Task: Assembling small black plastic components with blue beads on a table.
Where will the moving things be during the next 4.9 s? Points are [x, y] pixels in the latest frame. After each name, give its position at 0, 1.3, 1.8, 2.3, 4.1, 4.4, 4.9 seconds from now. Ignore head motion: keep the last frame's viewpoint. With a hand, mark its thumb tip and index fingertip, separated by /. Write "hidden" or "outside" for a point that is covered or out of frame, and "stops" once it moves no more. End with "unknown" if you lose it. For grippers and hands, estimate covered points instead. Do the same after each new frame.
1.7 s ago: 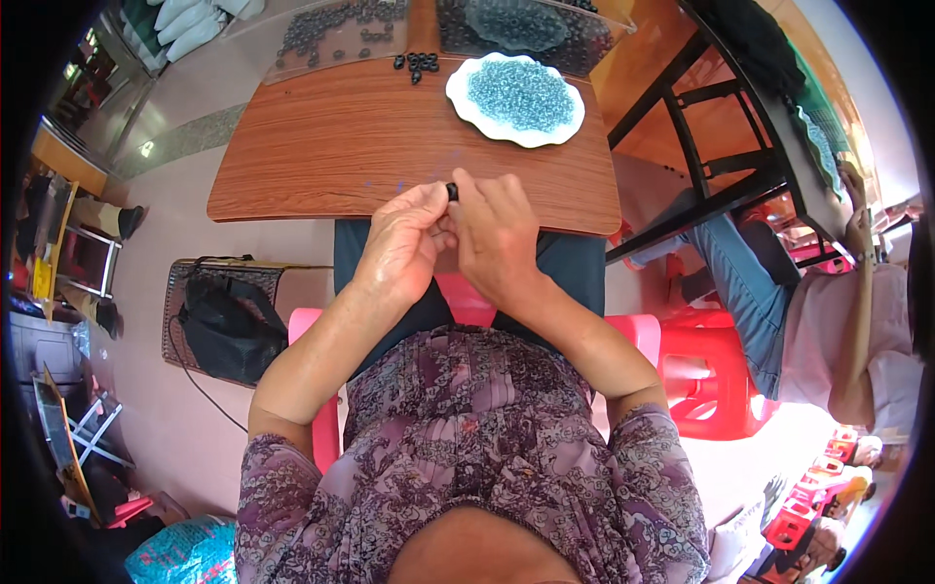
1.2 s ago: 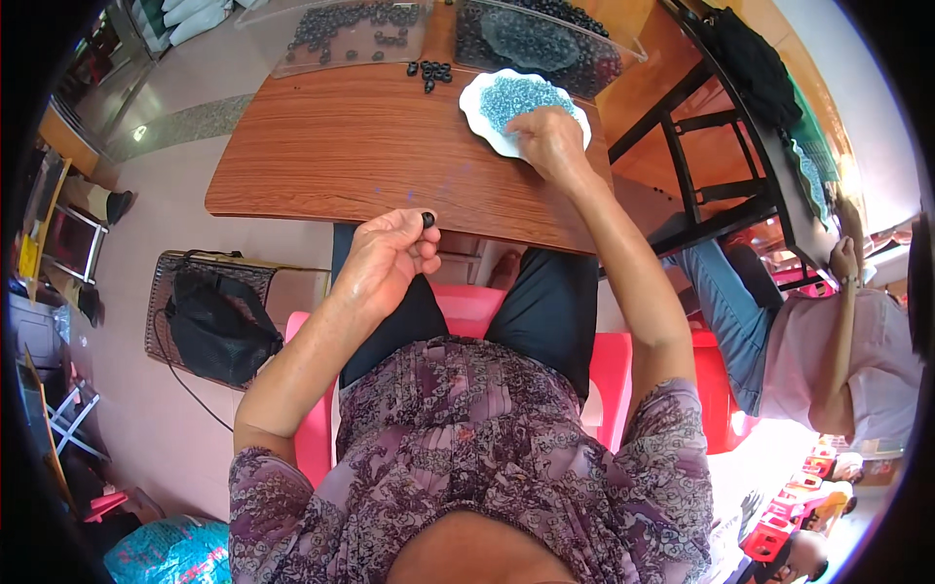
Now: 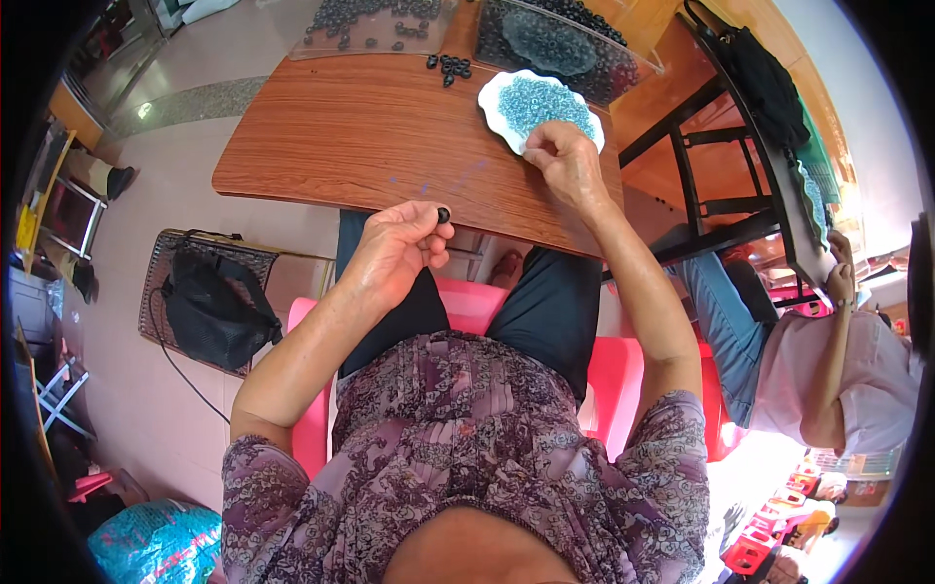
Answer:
right hand: [530, 152]/[536, 146] [550, 153]/[536, 144] [549, 144]/[539, 140] [542, 143]/[535, 143] [536, 141]/[531, 141] [533, 140]/[530, 137] [547, 131]/[547, 126]

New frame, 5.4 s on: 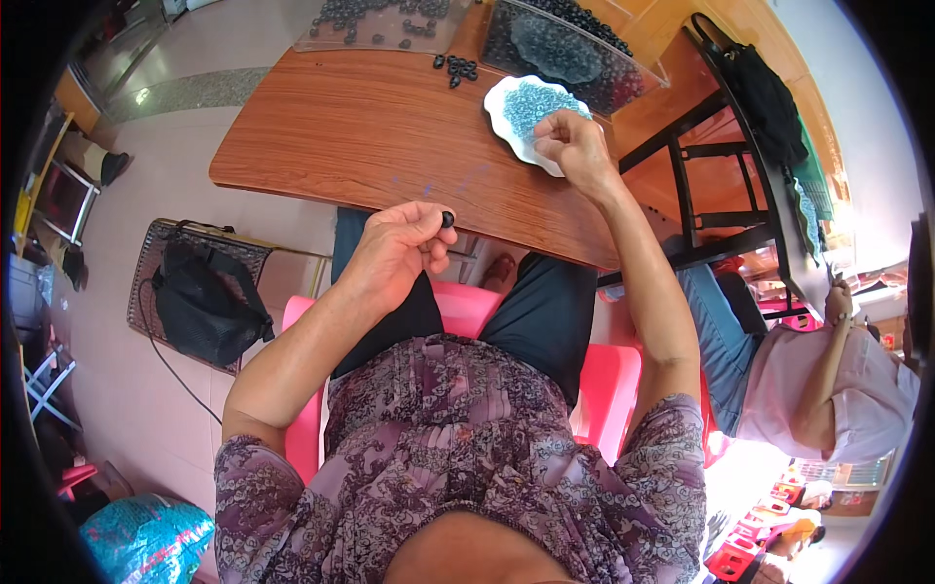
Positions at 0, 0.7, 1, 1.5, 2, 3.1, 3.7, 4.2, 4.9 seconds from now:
black plastic bead shell: [447, 219] [451, 219] [448, 221] [439, 202] [429, 197] [464, 168] [460, 170] [463, 174] [468, 178]
left hand: [433, 209]/[446, 216] [440, 207]/[452, 216] [438, 210]/[449, 219] [426, 195]/[439, 199] [417, 191]/[429, 196] [452, 156]/[463, 167] [452, 161]/[462, 174] [451, 165]/[463, 173] [460, 168]/[469, 180]
right hand: [537, 145]/[537, 135] [463, 216]/[466, 198] [454, 218]/[461, 201] [452, 176]/[454, 176] [476, 78]/[480, 75] [575, 14]/[568, 13] [605, 21]/[596, 21] [587, 30]/[583, 24] [575, 30]/[570, 26]

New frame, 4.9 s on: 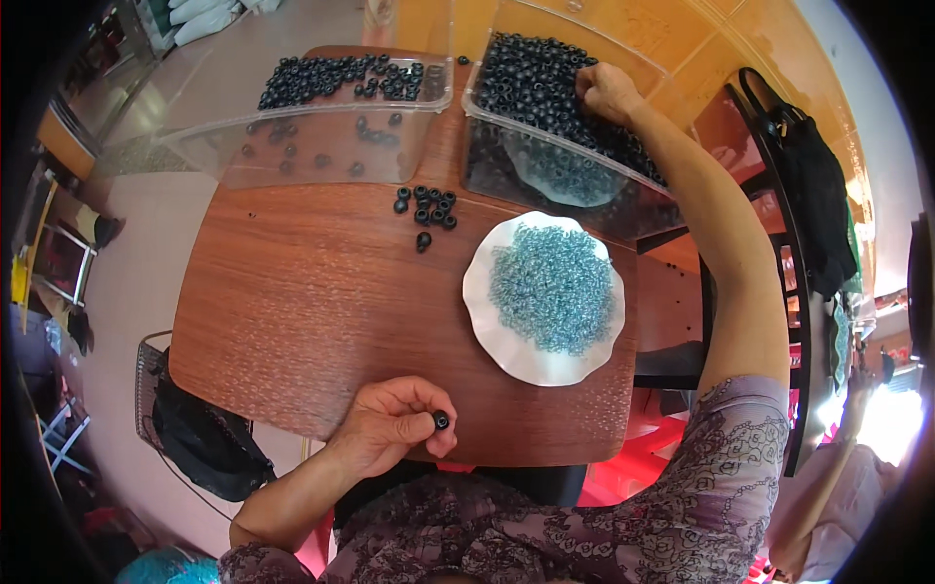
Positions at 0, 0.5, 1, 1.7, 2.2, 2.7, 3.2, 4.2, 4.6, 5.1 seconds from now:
black plastic bead shell: [440, 420] [432, 399] [450, 489] [456, 513] [455, 513] [457, 514] [452, 527] [453, 531] [450, 522] [454, 523]
small black plastic cap: hidden hidden [479, 483] [465, 513] [463, 515] [466, 519] [458, 529] [459, 539] [455, 529] hidden
left hand: [428, 419]/[443, 410] [421, 400]/[440, 392] [435, 494]/[452, 476] [442, 517]/[460, 503] [443, 512]/[460, 503] [448, 515]/[460, 498] [447, 528]/[459, 518] [441, 533]/[459, 515] [440, 524]/[458, 505] [446, 526]/[458, 514]
right hand: [592, 97]/[586, 91] [611, 225]/[613, 208] [488, 489]/[489, 475] [475, 517]/[475, 511] [472, 520]/[468, 511] [468, 526]/[458, 500] [465, 532]/[442, 527] [462, 542]/[448, 531] [458, 537]/[441, 519] [458, 530]/[442, 518]

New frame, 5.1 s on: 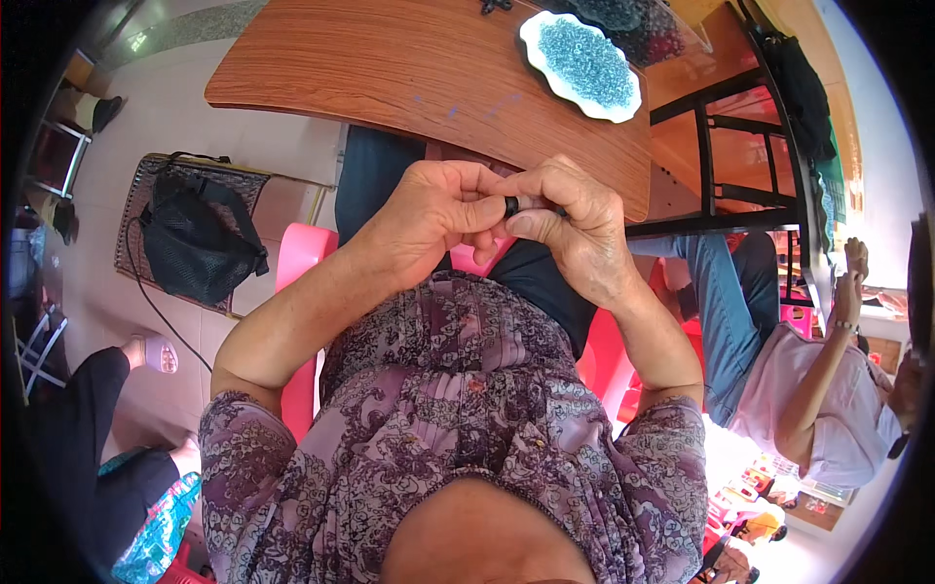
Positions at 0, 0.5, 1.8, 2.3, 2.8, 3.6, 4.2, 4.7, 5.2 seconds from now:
black plastic bead shell: [510, 206] [508, 208] [506, 193] [503, 184] [506, 186] [506, 193] [509, 200] [516, 206] [506, 201]
left hand: [504, 198]/[513, 200] [504, 201]/[513, 201] [491, 191]/[507, 199] [492, 183]/[502, 184] [500, 187]/[509, 176] [500, 191]/[511, 189] [493, 194]/[503, 203] [501, 200]/[516, 204] [495, 197]/[505, 197]
right hand: [511, 225]/[501, 190] [503, 225]/[504, 191] [527, 188]/[491, 180] [531, 188]/[526, 183] [516, 199]/[520, 204] [522, 198]/[520, 214] [510, 209]/[494, 184] [521, 210]/[506, 194] [523, 200]/[494, 186]

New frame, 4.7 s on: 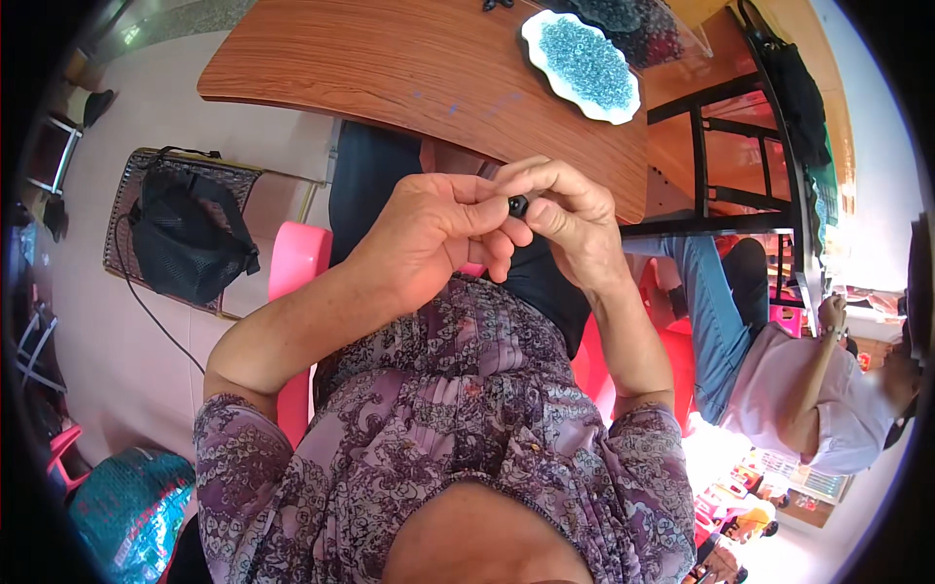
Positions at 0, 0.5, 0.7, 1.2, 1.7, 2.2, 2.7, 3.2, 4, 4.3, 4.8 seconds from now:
black plastic bead shell: [517, 206] [507, 200] [511, 197] [514, 96] hidden hidden hidden hidden hidden hidden hidden
black plastic bead shell: [488, 4] [488, 4] [488, 4] [488, 4] [488, 4] [495, 21] [503, 43] [534, 77] [485, 118] [490, 136] [493, 148]
small black plastic cap: hidden hidden hidden hidden hidden hidden hidden hidden [465, 143] [464, 162] [460, 174]
left hand: [502, 199]/[517, 203] [496, 196]/[505, 196] [498, 189]/[508, 194] [513, 74]/[515, 78] outside [492, 13]/[479, 0] [500, 36]/[501, 40] [531, 82]/[528, 72] [460, 109]/[478, 117] [474, 125]/[483, 132] [479, 139]/[490, 150]
right hand: [522, 210]/[507, 193] [525, 200]/[495, 184] [529, 195]/[505, 178] [537, 168]/[510, 150] [539, 176]/[523, 166] [533, 175]/[517, 168] [529, 129]/[521, 120] [522, 91]/[528, 77] [466, 153]/[486, 143] [537, 132]/[546, 123] [576, 82]/[563, 73]

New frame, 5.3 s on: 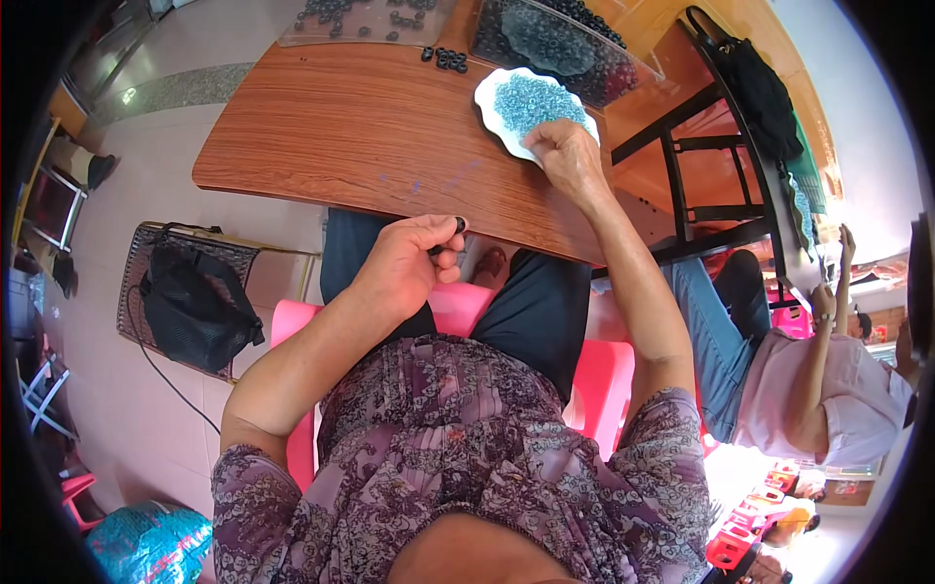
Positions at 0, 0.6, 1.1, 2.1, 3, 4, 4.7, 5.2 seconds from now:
black plastic bead shell: [460, 223] [461, 223] [460, 224] [458, 218] hidden [441, 215] [458, 209] [472, 225]
small black plastic cap: [435, 250] [436, 250] [436, 249] hidden [449, 257] hidden [501, 226] [492, 229]
left hand: [450, 216]/[460, 225] [450, 217]/[461, 224] [450, 217]/[460, 223] [449, 210]/[456, 217] [465, 228]/[473, 241] [437, 203]/[452, 210] [445, 205]/[457, 204] [457, 217]/[475, 219]
right hand: [539, 145]/[530, 142] [545, 150]/[531, 139] [535, 156]/[531, 145] [478, 231]/[482, 221] [481, 227]/[490, 226] [456, 250]/[440, 235] [498, 238]/[500, 216] [493, 243]/[503, 217]

